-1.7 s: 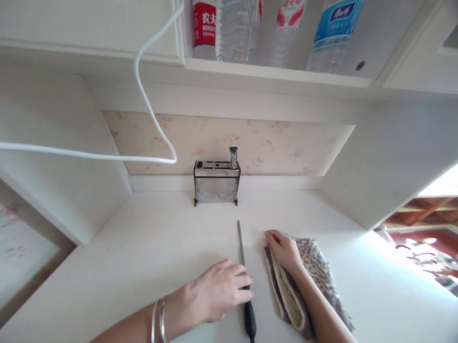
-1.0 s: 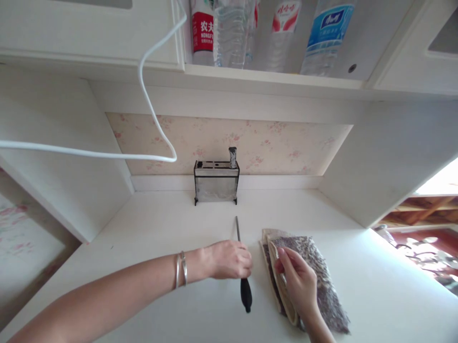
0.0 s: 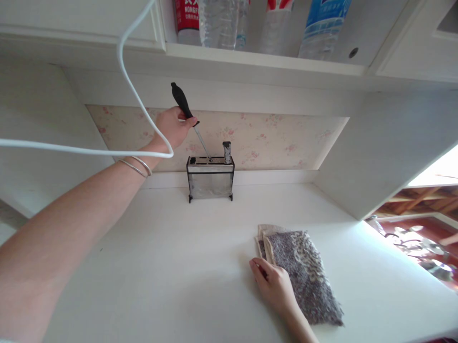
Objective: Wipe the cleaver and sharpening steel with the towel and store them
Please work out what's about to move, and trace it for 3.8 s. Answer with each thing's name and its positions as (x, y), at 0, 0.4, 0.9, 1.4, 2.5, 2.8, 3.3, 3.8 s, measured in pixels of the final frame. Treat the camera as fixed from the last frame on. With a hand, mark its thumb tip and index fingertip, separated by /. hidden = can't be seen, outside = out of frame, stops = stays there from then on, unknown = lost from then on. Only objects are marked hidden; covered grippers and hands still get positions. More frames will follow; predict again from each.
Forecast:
black-handled sharpening steel: (195, 124) (200, 122) (198, 120) (197, 119) (214, 146) (211, 151) (211, 151) (276, 152)
left hand: (197, 119)/(193, 118) (205, 117)/(199, 118) (202, 115)/(196, 115) (201, 114)/(195, 115) (217, 148)/(215, 148) (214, 158)/(210, 159) (216, 159)/(211, 157) (186, 159)/(188, 164)

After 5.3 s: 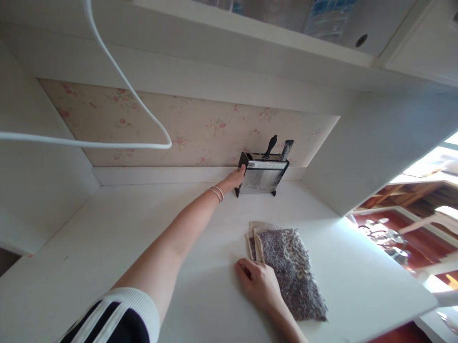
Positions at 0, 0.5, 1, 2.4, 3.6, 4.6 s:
left hand: (246, 163)/(247, 174) (195, 243)/(195, 258) (185, 261)/(189, 261) (186, 261)/(179, 273) (184, 265)/(179, 274) (185, 266)/(180, 274)
right hand: (241, 264)/(238, 271) (261, 259)/(257, 257) (179, 256)/(183, 270) (179, 256)/(189, 273) (176, 262)/(189, 275) (178, 262)/(189, 275)

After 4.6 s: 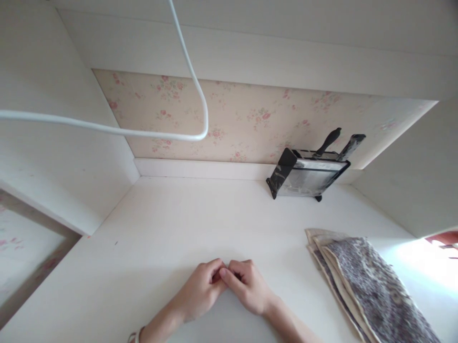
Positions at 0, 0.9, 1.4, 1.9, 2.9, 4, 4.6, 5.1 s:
right hand: (222, 270)/(233, 286) (222, 269)/(234, 285) (222, 269)/(234, 285) (221, 269)/(234, 286) (222, 269)/(233, 286) (222, 267)/(232, 288) (360, 162)/(360, 165) (342, 157)/(339, 160)

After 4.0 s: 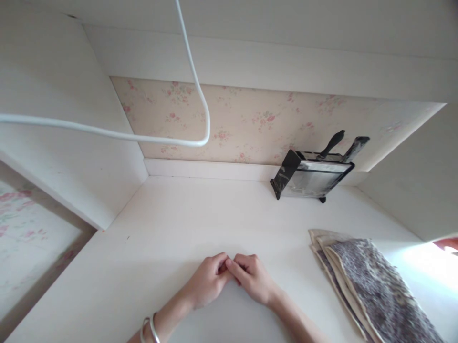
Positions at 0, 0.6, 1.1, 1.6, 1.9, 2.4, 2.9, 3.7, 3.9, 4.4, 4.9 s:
black-handled sharpening steel: (331, 146) (331, 146) (331, 146) (331, 146) (331, 146) (331, 146) (331, 146) (261, 128) (260, 96) hidden (126, 298)
metal knife rack with black frame: (311, 176) (311, 176) (308, 178) (305, 181) (295, 182) (252, 188) (243, 191) stops
left hand: (237, 267)/(232, 277) (236, 264)/(230, 279) (237, 264)/(229, 278) (237, 266)/(229, 280) (237, 268)/(230, 280) (239, 269)/(230, 282) (242, 228)/(242, 232) (272, 105)/(259, 105) (279, 54)/(259, 35) (221, 184)/(185, 148) (115, 336)/(136, 328)
right hand: (229, 262)/(238, 283) (364, 165)/(364, 167) (346, 159)/(343, 162) (348, 172)/(341, 169) (338, 172)/(331, 170) (288, 173)/(283, 174) (285, 196)/(280, 191) (262, 255)/(256, 256) (260, 256)/(255, 258) (259, 258)/(253, 260) (271, 202)/(275, 186)

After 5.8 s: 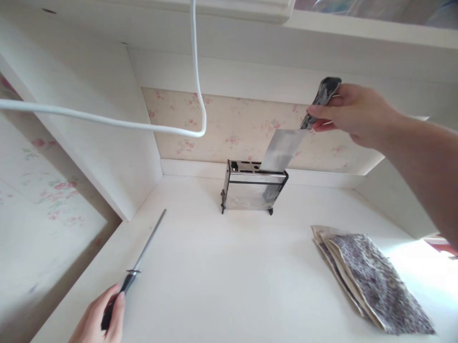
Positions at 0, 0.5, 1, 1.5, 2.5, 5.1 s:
steel cleaver: (290, 141) (289, 139) (181, 230) (171, 251) stops
left hand: (120, 300)/(117, 286) (133, 298)/(133, 281) (127, 301)/(133, 282) (125, 298)/(128, 281) (132, 278)/(129, 270) (179, 290)/(175, 279)
right hand: (307, 110)/(311, 103) (316, 126)/(354, 87) (192, 272)/(183, 280) (162, 303)/(160, 304) (202, 291)/(192, 272) unknown

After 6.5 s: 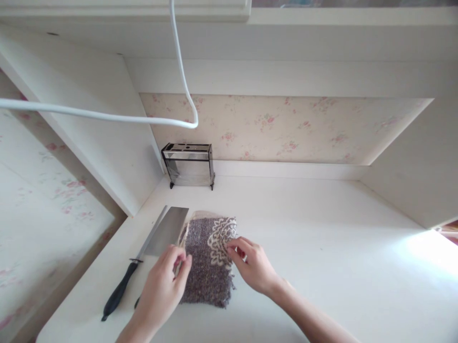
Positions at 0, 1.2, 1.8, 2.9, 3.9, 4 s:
gray patterned folded towel: (205, 259) (203, 248) stops
left hand: (190, 260)/(184, 264) (251, 241)/(237, 254) (252, 243)/(238, 255) (252, 242)/(238, 256) stops
right hand: (231, 252)/(224, 253) (241, 247)/(250, 264) (238, 259)/(242, 271) (238, 261)/(246, 277) (238, 258)/(247, 272) (237, 257)/(247, 272)

